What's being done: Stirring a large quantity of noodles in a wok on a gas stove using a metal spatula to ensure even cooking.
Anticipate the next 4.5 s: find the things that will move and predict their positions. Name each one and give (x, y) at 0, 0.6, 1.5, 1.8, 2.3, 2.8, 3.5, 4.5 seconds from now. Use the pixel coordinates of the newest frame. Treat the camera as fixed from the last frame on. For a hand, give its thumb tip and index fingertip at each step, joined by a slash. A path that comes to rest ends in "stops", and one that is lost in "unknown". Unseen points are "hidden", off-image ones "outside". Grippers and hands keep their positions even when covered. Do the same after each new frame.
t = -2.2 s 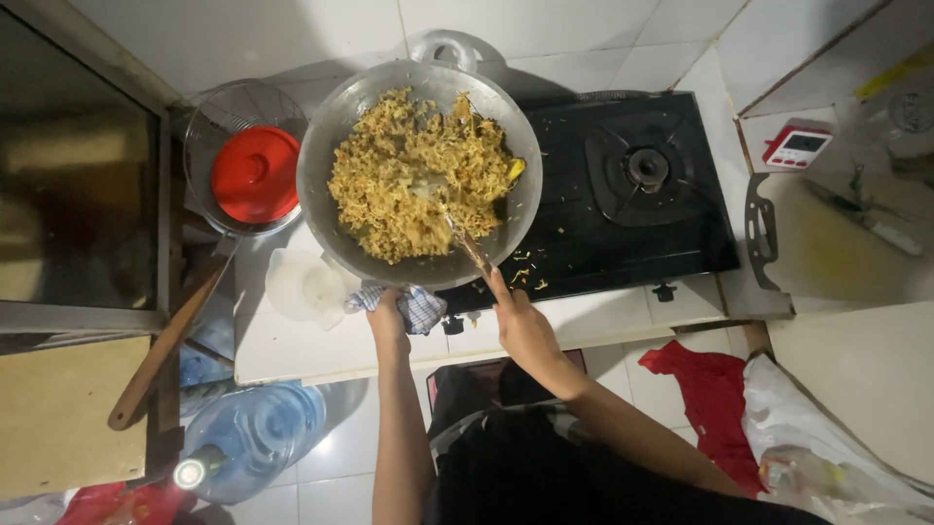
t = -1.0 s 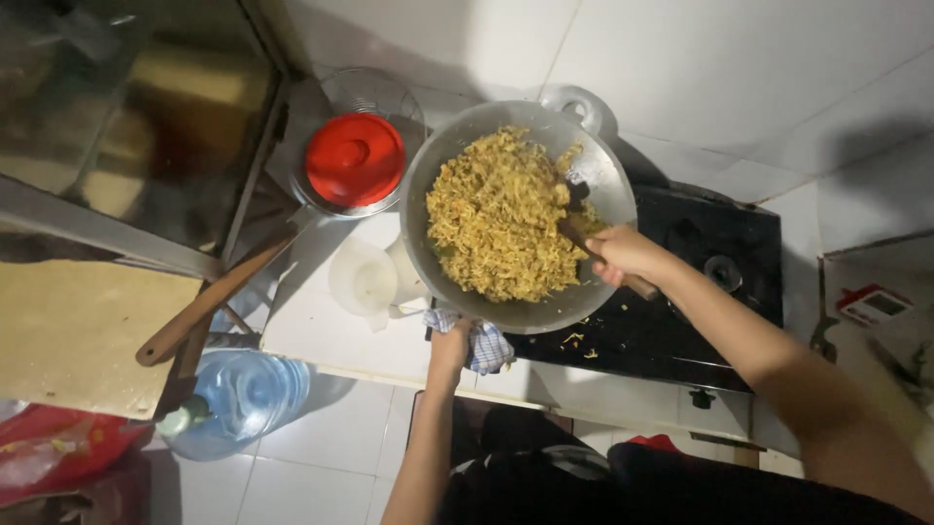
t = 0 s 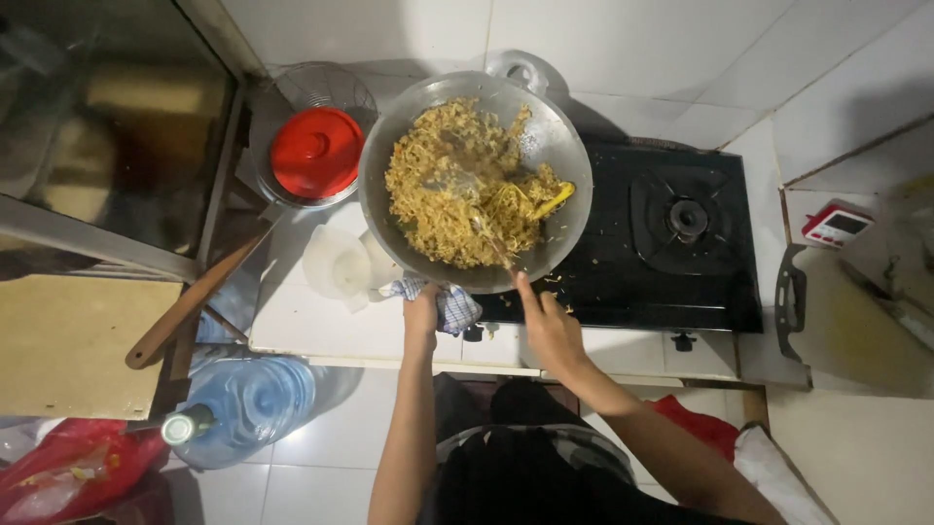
metal spatula with wooden handle: (496, 245) (549, 265) (567, 234) (546, 193) (513, 269) (564, 183) (552, 213) (515, 229)
right hand: (535, 316)/(521, 278) (602, 324)/(593, 302) (606, 281)/(599, 252) (558, 239)/(559, 208) (547, 337)/(539, 298) (574, 245)/(580, 217) (572, 280)/(575, 245) (536, 285)/(534, 252)

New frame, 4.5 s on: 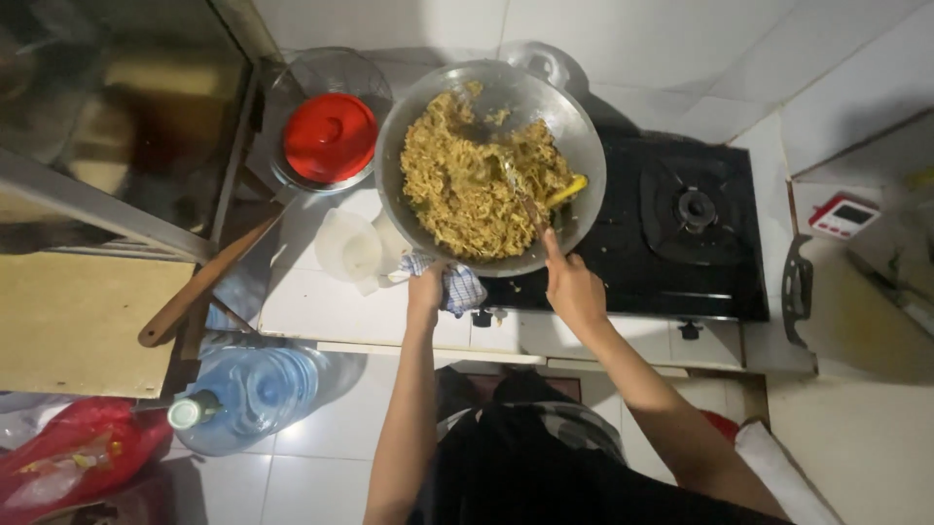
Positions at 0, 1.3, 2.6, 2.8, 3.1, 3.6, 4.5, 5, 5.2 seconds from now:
metal spatula with wooden handle: (530, 209) (552, 233) (575, 228) (589, 185) (563, 121) (522, 134) (612, 192) (542, 218) (541, 201)
blue and white checkered cloth: (457, 284) (450, 289) (454, 288) (456, 287) (460, 289) (462, 293) (470, 290) (483, 297) (482, 296)
left hand: (452, 267)/(442, 272) (451, 270)/(442, 270) (449, 265)/(442, 267) (452, 263)/(444, 266) (455, 271)/(448, 273) (453, 273)/(440, 272) (465, 264)/(451, 266) (477, 265)/(457, 265) (478, 264)/(456, 264)
right hand: (551, 264)/(549, 232) (566, 290)/(564, 258) (581, 281)/(590, 241) (601, 223)/(608, 206) (586, 156)/(591, 153) (555, 130)/(560, 139) (658, 251)/(660, 219) (582, 276)/(560, 234) (562, 243)/(545, 206)

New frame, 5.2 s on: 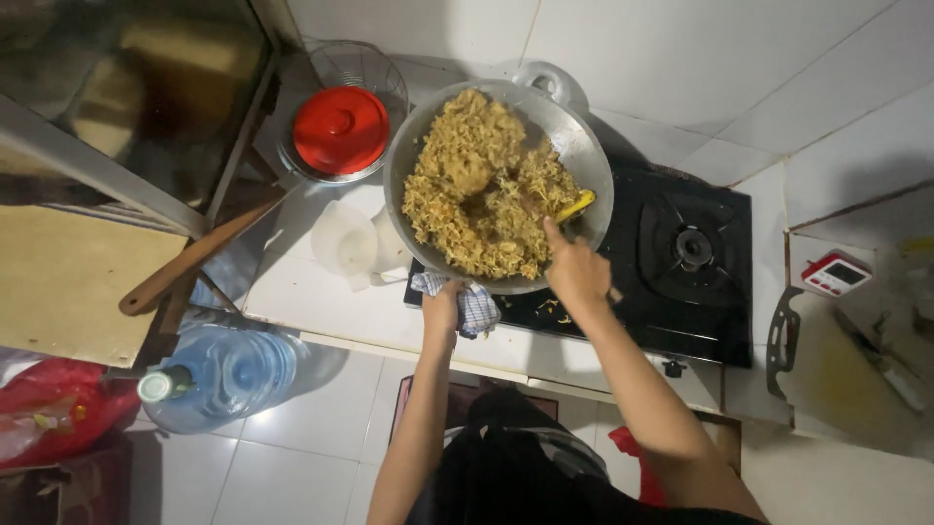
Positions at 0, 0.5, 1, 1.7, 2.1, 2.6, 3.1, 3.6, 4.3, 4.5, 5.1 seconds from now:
metal spatula with wooden handle: (543, 219) (542, 173) (550, 245) (577, 148) (530, 177) (614, 215) (576, 183) (548, 201) (591, 264) (558, 256) (568, 237)
fried noodles: (485, 190) (484, 193) (484, 193) (490, 194) (484, 206) (489, 205) (490, 206) (487, 204) (484, 209) (482, 210) (477, 195)
right hand: (559, 263)/(546, 224) (576, 235)/(568, 190) (586, 301)/(580, 266) (601, 179)/(603, 171) (561, 195)/(555, 187) (653, 262)/(652, 238) (594, 201)/(599, 207) (570, 233)/(570, 210) (641, 320)/(623, 293) (579, 293)/(566, 270) (601, 276)/(602, 255)

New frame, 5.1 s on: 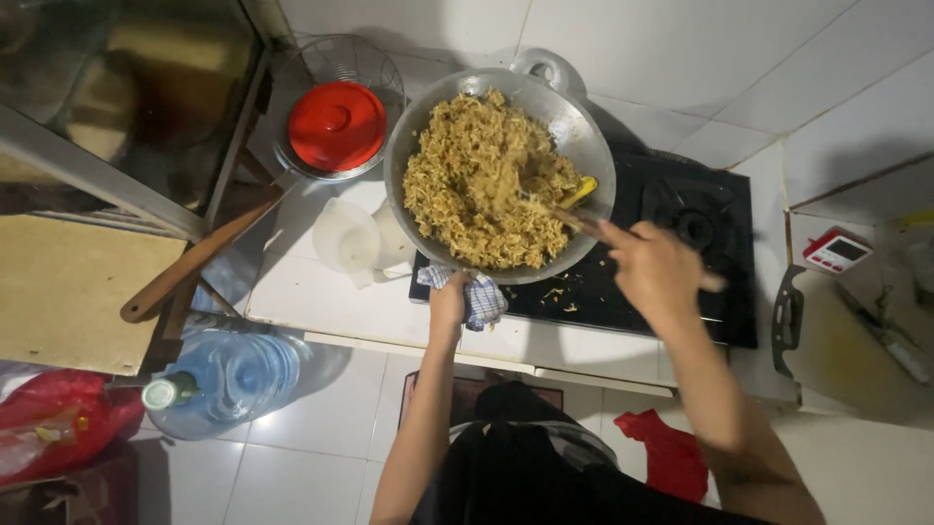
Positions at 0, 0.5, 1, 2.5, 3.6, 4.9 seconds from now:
metal spatula with wooden handle: (576, 222) (515, 165) (576, 231) (527, 239) (565, 200) (545, 226)
fried noodles: (483, 182) (484, 180) (489, 182) (505, 175) (503, 178) (511, 177)
right hand: (612, 259)/(612, 238) (532, 200)/(527, 172) (622, 271)/(608, 245) (582, 263)/(561, 244) (594, 243)/(593, 215) (583, 275)/(582, 248)

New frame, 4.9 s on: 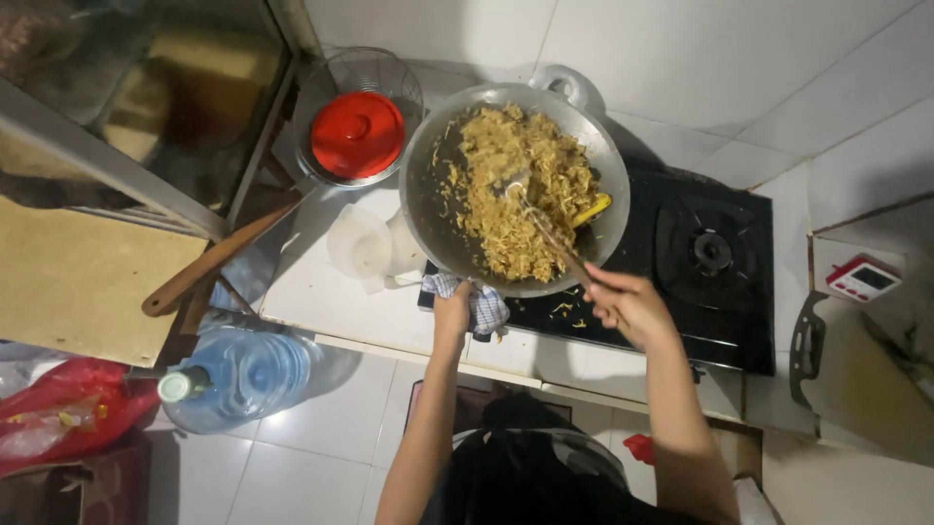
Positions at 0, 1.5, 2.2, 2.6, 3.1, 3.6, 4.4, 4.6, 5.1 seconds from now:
metal spatula with wooden handle: (555, 241) (538, 260) (598, 227) (524, 227) (612, 180) (569, 202) (592, 159) (561, 187) (572, 201)
fried noodles: (522, 191) (523, 190) (522, 193) (515, 188) (513, 192) (510, 193) stops
right hand: (591, 292)/(591, 264) (554, 316)/(546, 312) (605, 276)/(611, 249) (540, 283)/(540, 243) (630, 235)/(637, 208) (580, 254)/(583, 221) (613, 190)/(614, 175) (589, 206)/(579, 203) (608, 235)/(596, 209)

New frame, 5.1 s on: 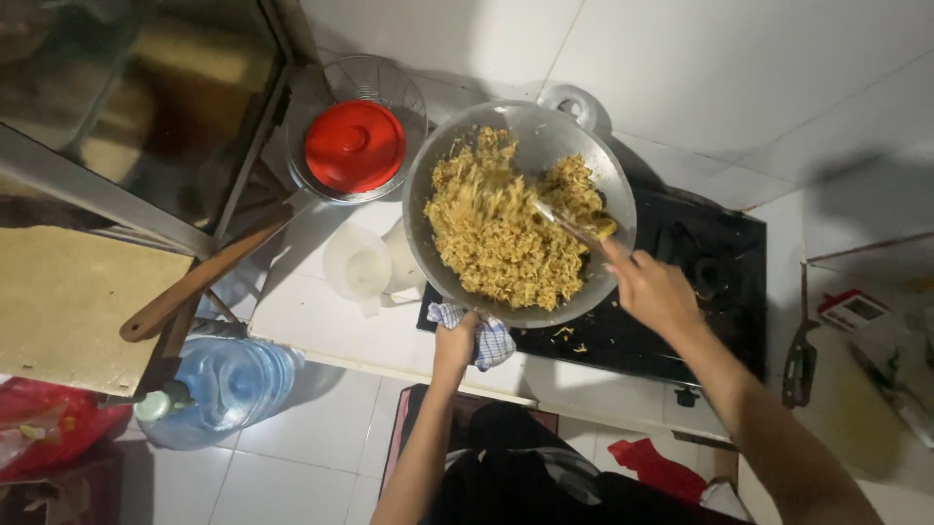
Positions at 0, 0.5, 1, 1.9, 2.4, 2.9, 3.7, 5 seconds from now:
metal spatula with wooden handle: (578, 232) (644, 234) (608, 234) (567, 273) (606, 260) (632, 269) (572, 269) (636, 280)
left hand: (483, 317)/(475, 316) (482, 315)/(473, 313) (484, 319)/(478, 316) (480, 313)/(463, 308) (482, 311)/(467, 305) (483, 309)/(471, 307) (485, 302)/(459, 296) (475, 307)/(461, 303)
right hand: (614, 269)/(602, 242) (682, 288)/(676, 262) (623, 260)/(625, 251) (610, 338)/(596, 312) (615, 306)/(623, 280) (654, 327)/(656, 291) (590, 313)/(585, 289) (682, 326)/(662, 301)

